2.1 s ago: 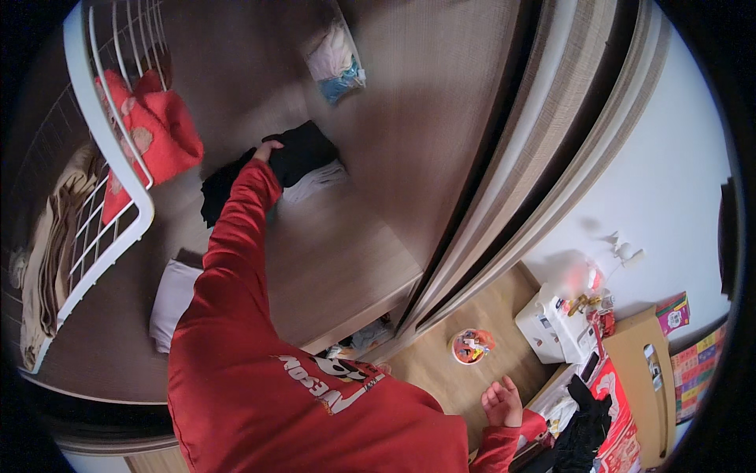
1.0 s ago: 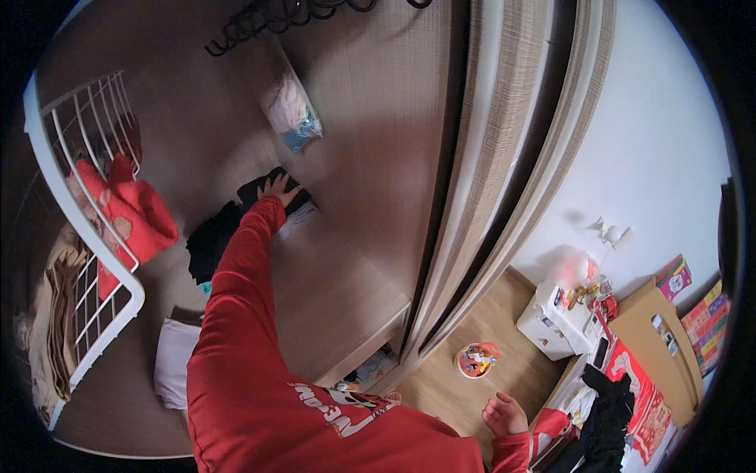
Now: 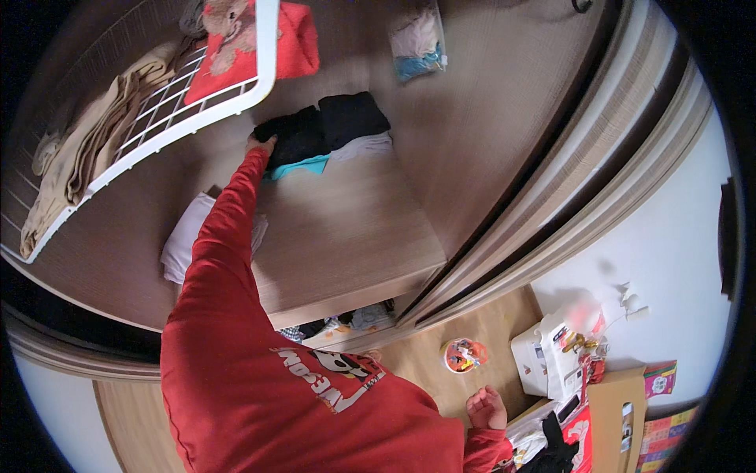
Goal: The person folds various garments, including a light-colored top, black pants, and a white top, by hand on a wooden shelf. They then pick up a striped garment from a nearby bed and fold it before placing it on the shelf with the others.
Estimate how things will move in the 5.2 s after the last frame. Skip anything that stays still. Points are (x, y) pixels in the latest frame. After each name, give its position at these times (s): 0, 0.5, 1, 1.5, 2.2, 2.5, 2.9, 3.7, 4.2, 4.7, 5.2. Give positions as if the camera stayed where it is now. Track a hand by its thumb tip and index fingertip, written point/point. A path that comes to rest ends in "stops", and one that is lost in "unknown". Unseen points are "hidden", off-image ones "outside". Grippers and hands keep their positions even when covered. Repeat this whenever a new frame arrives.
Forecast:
pale lavender pants: (193, 236) (193, 236) (213, 244) (216, 246) (185, 258) (184, 265) (189, 258) (134, 330) (348, 438) (381, 383) (312, 285)
left hand: (286, 133)/(265, 130) (316, 154)/(311, 128) (246, 268)/(232, 237) (227, 236)/(224, 238) (224, 245)/(223, 241) (231, 269)/(216, 246) (241, 254)/(238, 237) (213, 305)/(179, 288) (328, 340)/(383, 330) (283, 279)/(297, 269) (330, 262)/(327, 233)
right hand: (490, 397)/(489, 390) (483, 393)/(482, 385) (479, 394)/(473, 391) (433, 374)/(428, 370) (240, 248)/(214, 230) (247, 243)/(236, 238) (253, 240)/(242, 235) (177, 274)/(174, 241) (612, 146)/(522, 127) (592, 236)/(572, 220) (427, 270)/(419, 265)

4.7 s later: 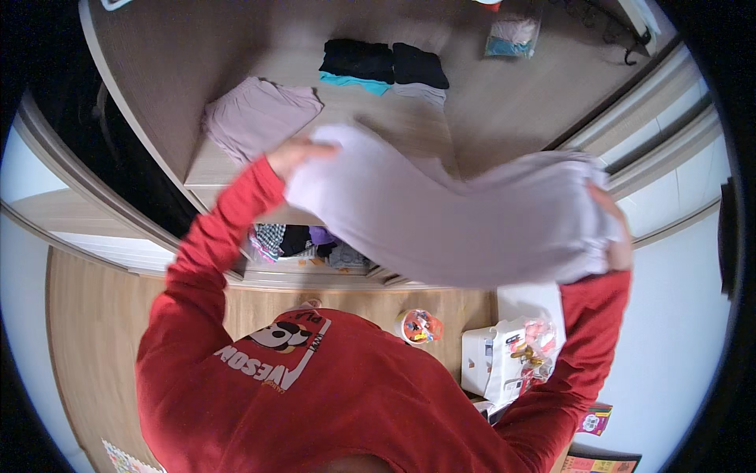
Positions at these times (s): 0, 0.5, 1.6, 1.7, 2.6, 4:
pale lavender pants: (455, 222) (361, 162) (332, 141) (332, 140) (332, 145) (338, 177)
left hand: (335, 150)/(343, 151) (372, 156)/(378, 132) (355, 177)/(353, 158) (352, 173)/(348, 152) (333, 211)/(351, 166) (314, 174)/(302, 159)
right hand: (593, 187)/(580, 177) (442, 200)/(433, 196) (380, 161)/(376, 150) (380, 164)/(375, 152) (366, 196)/(357, 198) (350, 144)/(340, 137)

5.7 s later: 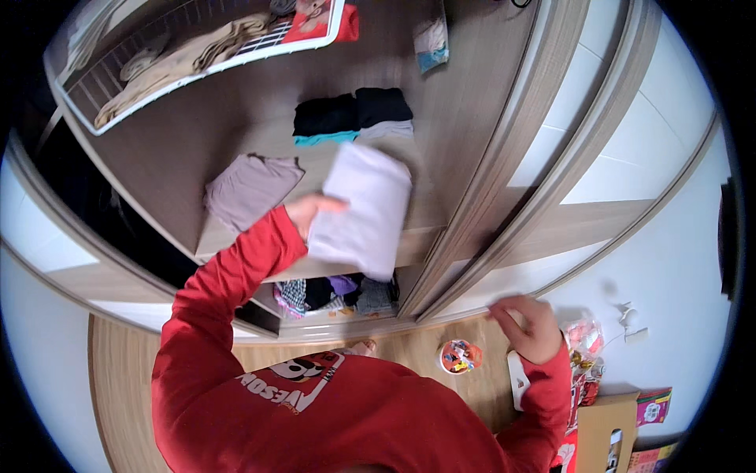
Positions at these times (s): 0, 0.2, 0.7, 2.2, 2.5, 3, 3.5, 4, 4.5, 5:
pale lavender pants: (361, 210) (366, 109) (387, 104) hidden (386, 105) stops
light pink pants: (250, 189) (250, 189) (250, 189) (250, 189) (252, 187) (275, 200) (291, 190) (290, 195) (326, 204) (295, 207)
left hand: (347, 204)/(366, 212) (350, 108)/(361, 109) (375, 98)/(379, 101) (277, 135)/(279, 129) (246, 226)/(241, 200) (238, 217)/(221, 215) (284, 221)/(275, 212) (257, 204)/(262, 202) (264, 194)/(261, 176) (303, 200)/(304, 185)
right hand: (503, 312)/(499, 309) (526, 364)/(521, 360) (483, 385)/(479, 382) (445, 364)/(444, 360) (438, 354)/(435, 349) (347, 261)/(343, 259) (289, 197)/(291, 192) (302, 174)/(308, 171) (396, 181)/(401, 186) (329, 174)/(341, 155)

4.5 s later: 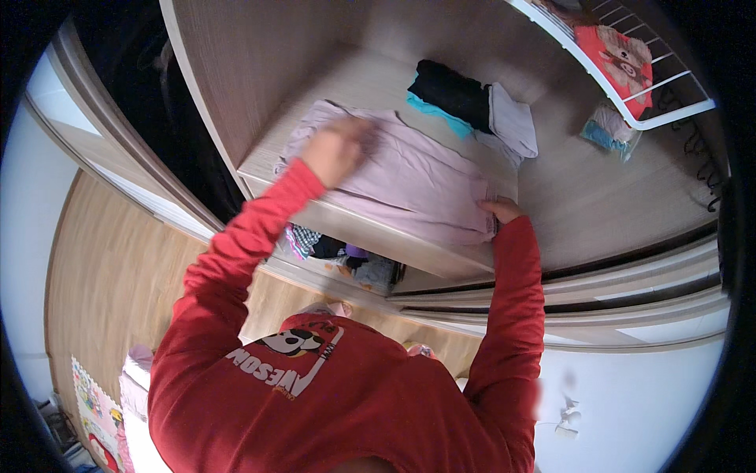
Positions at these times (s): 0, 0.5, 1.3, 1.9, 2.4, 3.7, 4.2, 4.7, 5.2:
light pink pants: (396, 175) (369, 165) (371, 155) (420, 177) (430, 180) (517, 124) (520, 120) (524, 114) (528, 129)
left hand: (356, 144)/(362, 123) (394, 173)/(401, 156) (337, 134)/(321, 122) (405, 170)/(406, 159) (400, 144)/(406, 154) (504, 96)/(507, 98) (533, 129)/(534, 111) (496, 138)/(527, 119) (502, 81)/(501, 77)
right hand: (481, 200)/(479, 204) (430, 159)/(449, 144) (403, 172)/(403, 157) (439, 164)/(441, 170) (447, 157)/(431, 162) (471, 427)/(470, 422) (472, 412)/(470, 408) (465, 418)/(462, 415) (464, 404)/(462, 402)

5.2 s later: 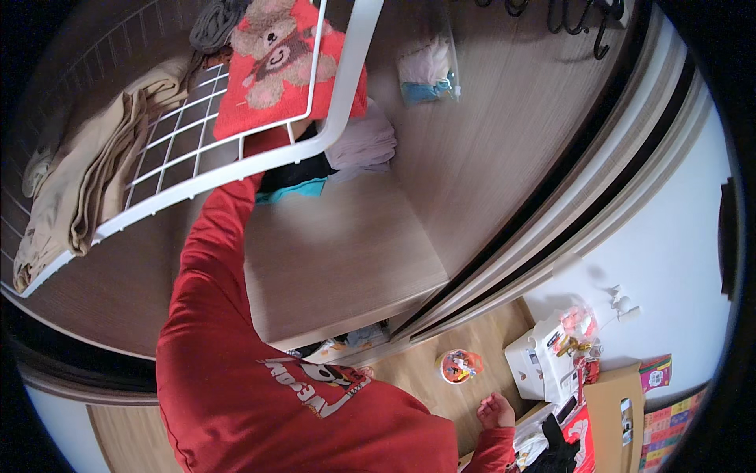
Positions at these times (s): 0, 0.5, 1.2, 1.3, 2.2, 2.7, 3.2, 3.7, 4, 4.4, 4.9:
left hand: (309, 116)/(308, 110) (372, 110)/(370, 103) (256, 164)/(246, 163) (261, 166)/(249, 160) (422, 467)/(435, 458) (465, 446)/(473, 439) outside outside/(494, 465) outside/(489, 462) (491, 462)/(484, 455) (491, 463)/(483, 455)
right hand: (497, 393)/(494, 393) (479, 438)/(474, 436) (470, 403)/(465, 403) (466, 409)/(461, 409) outside outside outside outside outside outside outside

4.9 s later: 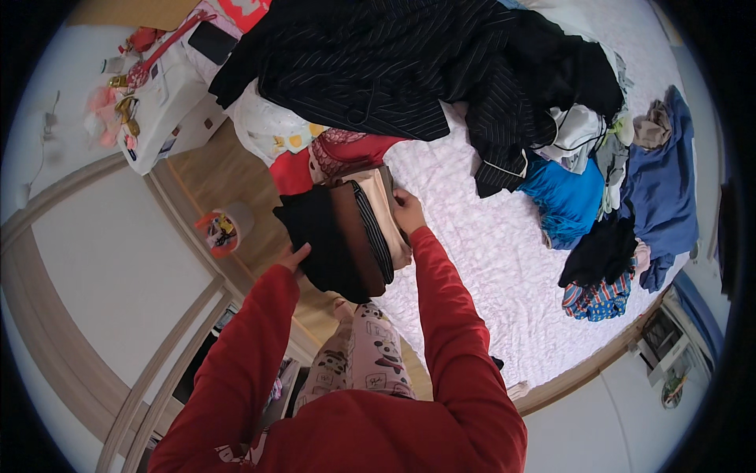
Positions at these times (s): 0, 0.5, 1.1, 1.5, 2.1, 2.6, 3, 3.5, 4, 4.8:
stack of black, brown, striped and beige clothes: (345, 235) (341, 241) (307, 288) (238, 421) outside outside outside outside outside outside
left hand: (308, 242)/(307, 235) (300, 245)/(304, 238) (274, 310)/(276, 278) (221, 406)/(214, 377) outside (246, 461)/(243, 452) outside outside outside outside
right hand: (391, 196)/(390, 193) (380, 196)/(377, 192) (354, 255)/(345, 245) (265, 401)/(246, 376) unknown

